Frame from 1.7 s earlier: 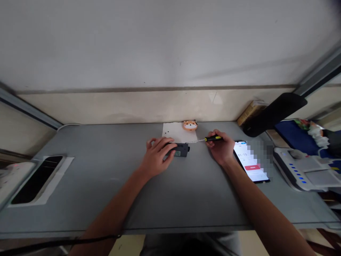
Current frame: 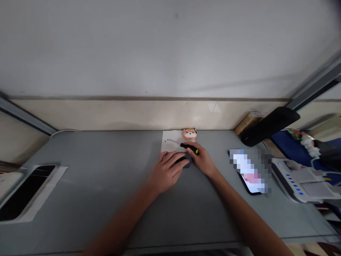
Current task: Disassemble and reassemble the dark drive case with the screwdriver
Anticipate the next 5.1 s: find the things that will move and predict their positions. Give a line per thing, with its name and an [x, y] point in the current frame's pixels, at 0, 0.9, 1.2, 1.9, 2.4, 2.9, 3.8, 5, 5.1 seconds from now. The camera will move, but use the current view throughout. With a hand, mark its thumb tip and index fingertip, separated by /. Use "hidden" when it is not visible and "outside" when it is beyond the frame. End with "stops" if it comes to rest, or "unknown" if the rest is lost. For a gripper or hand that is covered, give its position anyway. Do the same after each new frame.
black and yellow screwdriver: [188, 147] [197, 148] [203, 148] [212, 148] [203, 152] [204, 148] [185, 142] [213, 149] [213, 151]
tiny black screw: [168, 139] [175, 141] [178, 142] [185, 150] hidden hidden hidden hidden hidden
tiny black screw: [165, 141] [165, 141] [165, 141] [165, 141] [165, 141] [165, 141] [165, 140] [188, 148] [189, 152]
left hand: [180, 163]/[189, 162] [169, 160]/[173, 157] [173, 164]/[176, 158] [175, 159]/[177, 164] [170, 157]/[175, 155] [168, 159]/[176, 158] [157, 152]/[165, 146] [174, 161]/[181, 154] [173, 161]/[181, 155]
right hand: [185, 148]/[182, 145] [197, 145]/[192, 145] [203, 144]/[199, 145] [219, 136]/[215, 145] [206, 142]/[203, 151] [208, 138]/[205, 147] [184, 139]/[184, 142] [220, 138]/[215, 146] [219, 138]/[216, 146]

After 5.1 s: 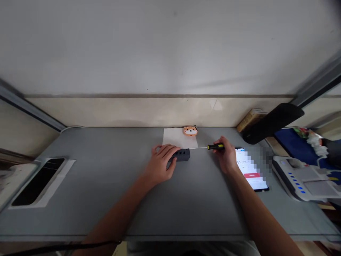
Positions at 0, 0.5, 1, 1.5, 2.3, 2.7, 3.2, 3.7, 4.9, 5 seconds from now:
black and yellow screwdriver: [213, 147] [211, 147] [210, 147] [210, 147] [212, 147] [212, 148] [212, 146] [210, 140] [211, 170] [206, 170]
dark drive case body: [178, 154] [180, 155] [180, 155] [181, 155] [181, 155] [181, 155] [183, 157] [183, 160] [187, 162] [187, 162]
left hand: [173, 157]/[181, 150] [177, 160]/[185, 150] [178, 160]/[189, 149] [177, 159]/[187, 151] [176, 159]/[185, 150] [176, 158]/[186, 150] [178, 161]/[190, 154] [174, 160]/[178, 153] [165, 150]/[171, 150] [167, 152]/[174, 153]
right hand: [219, 134]/[216, 143] [217, 135]/[214, 144] [217, 135]/[213, 144] [216, 135]/[212, 144] [218, 136]/[214, 144] [218, 137]/[214, 144] [220, 136]/[217, 142] [217, 135]/[211, 137] [208, 157]/[210, 173] [204, 159]/[205, 174]

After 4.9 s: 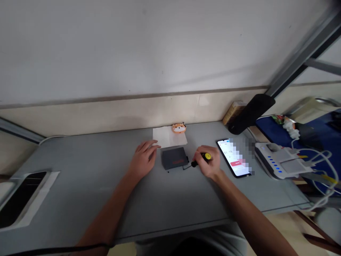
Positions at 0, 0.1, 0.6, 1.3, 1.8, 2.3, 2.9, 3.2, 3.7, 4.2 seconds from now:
black and yellow screwdriver: [197, 162] [193, 163] [187, 163] [187, 159] [191, 157] [195, 151] [201, 145] [202, 144] [204, 143] [206, 143]
left hand: [154, 149]/[161, 148] [156, 151]/[163, 151] [160, 158]/[167, 163] [161, 156]/[169, 158] [170, 165]/[172, 162] [175, 164]/[174, 165] [163, 137]/[162, 140] [160, 139]/[161, 138] [166, 159]/[168, 148] [167, 161]/[170, 149]
right hand: [193, 151]/[197, 165] [190, 153]/[192, 167] [185, 152]/[184, 164] [188, 149]/[186, 159] [191, 145]/[189, 155] [198, 139]/[195, 148] [205, 134]/[202, 142] [206, 133]/[202, 142] [208, 133]/[204, 143] [211, 132]/[206, 142]

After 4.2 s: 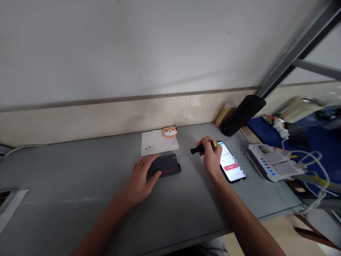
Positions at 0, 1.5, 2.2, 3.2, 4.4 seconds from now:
black and yellow screwdriver: [198, 149] [186, 158] [188, 162] [184, 168] [192, 156]
dark drive case body: [164, 166] [158, 178] stops
left hand: [157, 170]/[159, 156] [157, 168]/[164, 165] [157, 166]/[163, 164] [165, 180]/[169, 177] [159, 168]/[162, 170]
right hand: [202, 137]/[197, 147] [185, 147]/[185, 157] [186, 149]/[186, 161] [182, 156]/[182, 167] [194, 143]/[192, 153]

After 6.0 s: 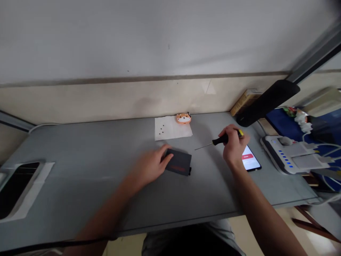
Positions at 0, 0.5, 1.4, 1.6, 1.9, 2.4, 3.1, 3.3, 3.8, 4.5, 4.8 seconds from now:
black and yellow screwdriver: [220, 140] [213, 152] [208, 147] [200, 154] [204, 150] [210, 149] [204, 149] [202, 151] [196, 155] [202, 146] [197, 154]
dark drive case body: [177, 162] [180, 156] [176, 158] [171, 160] [171, 159] [172, 159] [175, 159] [172, 158] [174, 158] stops
dark case cover with red lettering: hidden hidden [188, 156] [188, 155] [193, 154] [200, 153] [200, 152] stops
left hand: [171, 158]/[171, 152] [176, 167]/[174, 150] [178, 169]/[177, 147] [178, 169]/[178, 146] [175, 167]/[178, 146] [171, 166]/[176, 145] [176, 169]/[181, 148] [171, 170]/[176, 146] [171, 172]/[175, 158] [167, 149]/[168, 152] [165, 147]/[164, 152]
right hand: [226, 130]/[221, 140] [212, 143]/[213, 154] [213, 138]/[207, 148] [200, 143]/[197, 156] [204, 140]/[202, 152] [211, 138]/[208, 148] [208, 138]/[203, 149] [204, 140]/[199, 152] [194, 146]/[191, 156] [206, 135]/[202, 146] [192, 147]/[191, 156]

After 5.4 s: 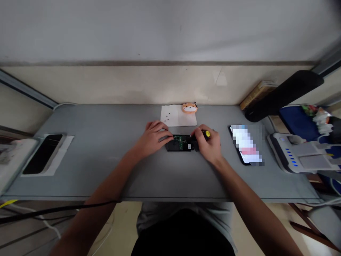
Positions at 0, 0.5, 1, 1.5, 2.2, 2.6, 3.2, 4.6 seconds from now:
black and yellow screwdriver: [197, 138] [203, 130] [208, 129] [219, 123] [221, 124] [221, 124] [221, 125] [221, 127]
dark drive case body: [178, 144] [178, 144] [177, 143] [177, 143] [172, 137] stops
green circuit board: [181, 143] [181, 143] [181, 143] [181, 143] [176, 137] [180, 143] [182, 154] [181, 153]
tiny black screw: hidden hidden [177, 135] [180, 127] [183, 117] stops
left hand: [172, 137]/[171, 139] [174, 139]/[173, 141] [175, 133]/[175, 135] [183, 116]/[184, 116] [178, 142]/[180, 129] [181, 152]/[185, 137] [184, 159]/[185, 148] [160, 126]/[159, 128]
right hand: [195, 129]/[193, 137] [210, 119]/[204, 129] [216, 117]/[208, 127] [229, 113]/[220, 120] [231, 116]/[224, 121] [231, 117]/[225, 122] [232, 119]/[225, 122] [234, 121]/[223, 126]

